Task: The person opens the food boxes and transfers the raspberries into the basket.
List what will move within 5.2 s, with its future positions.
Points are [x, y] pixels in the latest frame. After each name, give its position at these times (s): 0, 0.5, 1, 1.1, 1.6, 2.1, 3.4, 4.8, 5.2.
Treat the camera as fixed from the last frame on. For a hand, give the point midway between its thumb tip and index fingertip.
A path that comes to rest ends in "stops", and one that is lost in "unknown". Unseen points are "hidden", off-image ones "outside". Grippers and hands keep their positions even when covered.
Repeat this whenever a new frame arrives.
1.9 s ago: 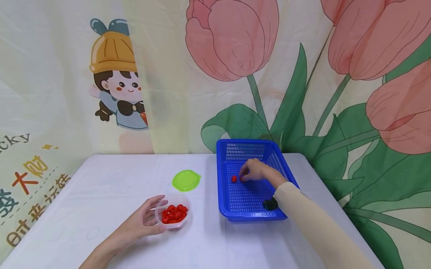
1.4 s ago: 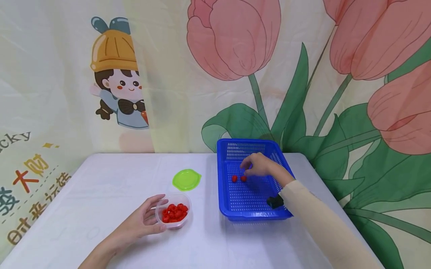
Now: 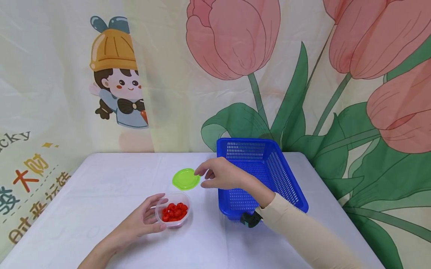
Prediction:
red raspberry: hidden hidden hidden hidden hidden [174, 208] [175, 209] [232, 165] [239, 163]
right hand: [188, 179] [172, 193] [165, 201] [164, 202] [163, 206] [164, 206] [164, 209] [220, 167] [227, 165]

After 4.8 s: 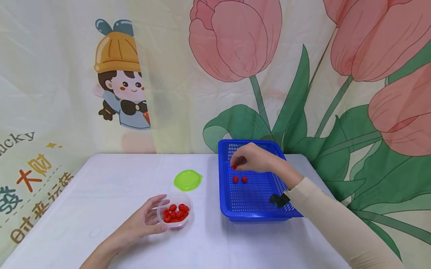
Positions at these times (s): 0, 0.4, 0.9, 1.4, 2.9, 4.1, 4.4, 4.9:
red raspberry: [234, 166] [241, 165] [248, 172] [250, 176] [252, 182] stops
right hand: [222, 168] [229, 166] [237, 173] [238, 176] [228, 170] [180, 190] [173, 198] [169, 204]

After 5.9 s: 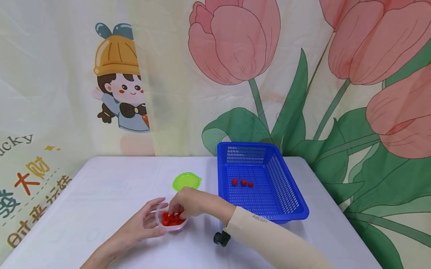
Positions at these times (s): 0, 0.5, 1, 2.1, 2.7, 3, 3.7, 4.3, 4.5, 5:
red raspberry: hidden [175, 216] [175, 216] [182, 208] [208, 180] [228, 171] [253, 171] [257, 177] [256, 179] [256, 181]
right hand: [165, 215] [165, 216] [165, 215] [172, 207] [196, 180] [215, 170] [241, 170] [245, 177] [244, 178] [244, 181]

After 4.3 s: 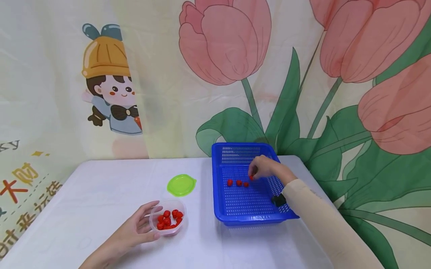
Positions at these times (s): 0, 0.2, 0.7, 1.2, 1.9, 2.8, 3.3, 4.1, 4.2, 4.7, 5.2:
right hand: [240, 177] [239, 178] [240, 181] [240, 180] [227, 173] [183, 187] [165, 202] [157, 212] stops

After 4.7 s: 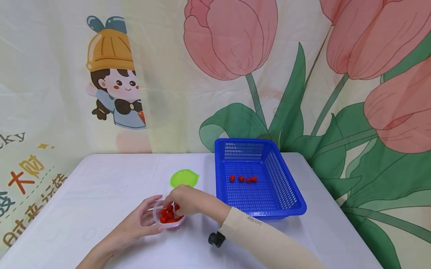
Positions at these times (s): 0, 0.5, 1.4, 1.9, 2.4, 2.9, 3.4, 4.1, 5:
red raspberry: [170, 208] [170, 209] [170, 208] [172, 204] [196, 183] [238, 168] [250, 168] [259, 174] [260, 179]
right hand: [160, 210] [161, 209] [160, 206] [163, 202] [187, 182] [228, 166] [240, 166] [247, 172] [249, 177]

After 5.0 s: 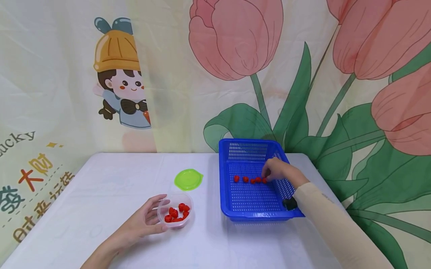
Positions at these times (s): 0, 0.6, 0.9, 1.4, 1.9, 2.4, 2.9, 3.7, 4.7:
right hand: [253, 178] [243, 170] [225, 170] [196, 179] [175, 194] [168, 205] [166, 209] stops

